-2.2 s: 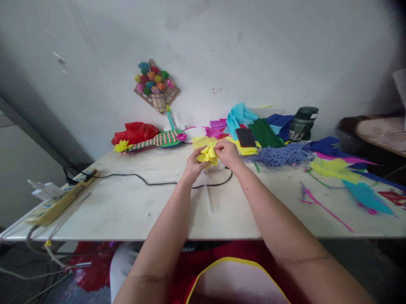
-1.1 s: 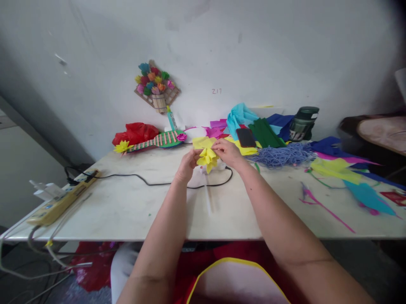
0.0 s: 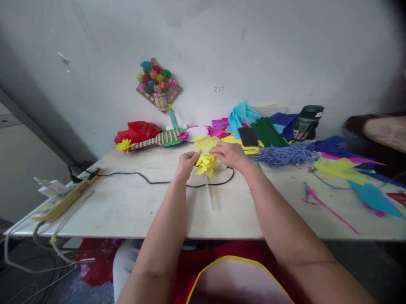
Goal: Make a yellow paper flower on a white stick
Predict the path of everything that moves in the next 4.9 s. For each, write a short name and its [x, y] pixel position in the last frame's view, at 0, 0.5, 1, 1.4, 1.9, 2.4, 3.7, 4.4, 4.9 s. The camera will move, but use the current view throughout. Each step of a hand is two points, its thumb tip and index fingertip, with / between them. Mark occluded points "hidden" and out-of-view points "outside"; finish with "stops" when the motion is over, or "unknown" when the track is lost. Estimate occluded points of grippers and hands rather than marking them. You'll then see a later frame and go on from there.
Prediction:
yellow paper flower: [206, 164] [206, 163] [207, 156] [206, 154] [204, 155] [194, 152] [192, 152] [197, 157] [197, 158]
white hot glue gun: [208, 168] [208, 168] [208, 168] [208, 168] [208, 168] [208, 168] [224, 142] [229, 144] [228, 145]
thin petal-curling stick: [207, 152] [207, 151] hidden hidden hidden [258, 157] hidden hidden hidden
left hand: [202, 151]/[200, 160] [199, 150]/[202, 157] [209, 167]/[205, 144] [209, 163]/[200, 140] [207, 160]/[201, 146] [197, 156]/[189, 143] [193, 156]/[186, 144] [197, 163]/[194, 148] [198, 164]/[195, 149]
right hand: [215, 154]/[209, 153] [214, 153]/[209, 153] [215, 148]/[211, 148] [216, 148]/[211, 149] [216, 148]/[213, 145] [229, 148]/[229, 150] [222, 148]/[225, 148] [226, 154]/[230, 156] [225, 156]/[230, 157]

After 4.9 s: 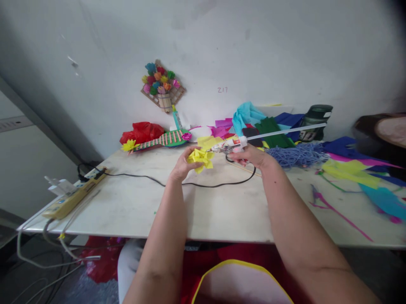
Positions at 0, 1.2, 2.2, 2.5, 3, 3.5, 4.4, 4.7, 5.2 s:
white hot glue gun: [232, 146] [230, 146] [242, 136] [223, 154] [216, 168] [221, 167] stops
left hand: [202, 165]/[199, 150] [204, 164]/[201, 150] [203, 164]/[199, 150] [197, 159]/[192, 146] [201, 161]/[197, 147] [210, 166]/[208, 152] stops
right hand: [229, 157]/[235, 158] [225, 158]/[227, 155] [231, 147]/[238, 148] [223, 160]/[224, 154] [219, 167]/[216, 159] [215, 151]/[213, 156] stops

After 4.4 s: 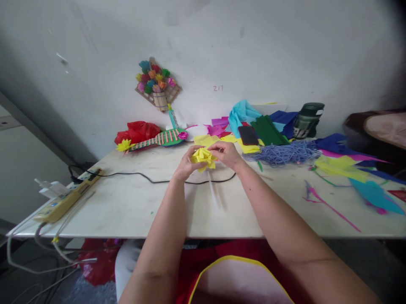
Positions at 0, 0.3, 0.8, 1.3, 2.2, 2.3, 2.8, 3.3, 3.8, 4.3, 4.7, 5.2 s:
yellow paper flower: [204, 158] [203, 158] [203, 159] [203, 159] [204, 158] [204, 158] [204, 158] [204, 159] [205, 160] [203, 157] [203, 158] [204, 149]
left hand: [206, 165]/[203, 148] [206, 165]/[203, 149] [206, 164]/[202, 149] [206, 164]/[202, 149] [205, 165]/[202, 147] [205, 165]/[202, 147] [205, 165]/[202, 148] [206, 165]/[203, 149] [207, 166]/[204, 150] [204, 163]/[200, 148] [204, 163]/[201, 149] [199, 159]/[199, 145]

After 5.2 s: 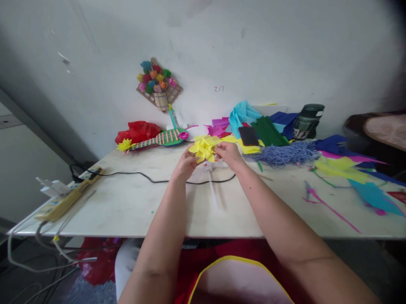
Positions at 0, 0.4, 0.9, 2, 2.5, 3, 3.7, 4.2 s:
yellow paper flower: [204, 149] [204, 150] [199, 152] [200, 154] [197, 152] [204, 156] stops
thin petal-curling stick: [265, 177] [265, 177] [265, 177] hidden hidden [218, 149] [236, 154] [224, 150]
left hand: [199, 159]/[199, 145] [200, 157]/[197, 147] [196, 157]/[195, 148] [196, 159]/[198, 150] [193, 158]/[194, 150] [198, 161]/[201, 153] stops
right hand: [212, 148]/[214, 150] [211, 153]/[211, 154] [219, 160]/[217, 160] [236, 163]/[237, 162] [224, 166]/[216, 159] [221, 148]/[218, 147] [240, 159]/[238, 160] [224, 152]/[223, 154]

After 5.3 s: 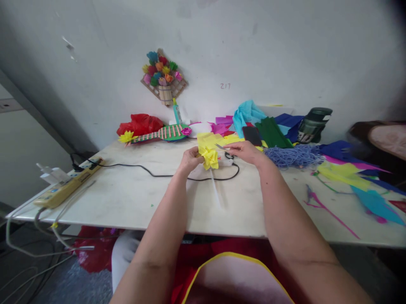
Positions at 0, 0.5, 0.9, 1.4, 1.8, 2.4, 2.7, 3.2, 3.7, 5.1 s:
yellow paper flower: [209, 156] [212, 158] [213, 160] [212, 161] [209, 163] [209, 165] [208, 165] [210, 165] stops
thin petal-curling stick: [229, 148] [222, 148] [220, 150] [219, 151] [215, 150] stops
left hand: [203, 160]/[207, 153] [207, 162]/[209, 152] [208, 163]/[211, 152] [207, 164]/[212, 154] [204, 151]/[208, 153] [207, 155]/[207, 157] [207, 155]/[206, 157] [205, 155]/[205, 156] [207, 155]/[207, 157] [208, 153]/[207, 157]
right hand: [229, 152]/[223, 148] [225, 152]/[216, 148] [224, 153]/[216, 149] [223, 154]/[212, 150] [222, 155]/[211, 150] [220, 156]/[209, 152] [219, 156]/[209, 152] [219, 155]/[210, 153] [219, 155]/[209, 152] [218, 156]/[211, 155]

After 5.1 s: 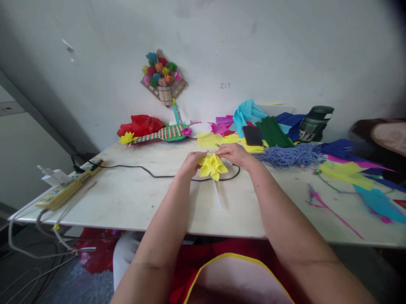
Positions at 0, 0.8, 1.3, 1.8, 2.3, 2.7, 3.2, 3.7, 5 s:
yellow paper flower: [213, 166] [215, 166] [216, 164] [217, 159] [216, 160] [216, 161] [216, 160] [216, 161] [216, 156]
left hand: [208, 154]/[207, 157] [212, 156]/[209, 160] [211, 154]/[210, 157] [210, 163]/[214, 150] [207, 148]/[208, 156] [209, 150]/[208, 156] [209, 150]/[208, 153] [212, 152]/[210, 157] [213, 164]/[212, 145]
right hand: [218, 156]/[212, 156] [221, 158]/[213, 155] [221, 155]/[214, 154] [224, 150]/[218, 152] stops

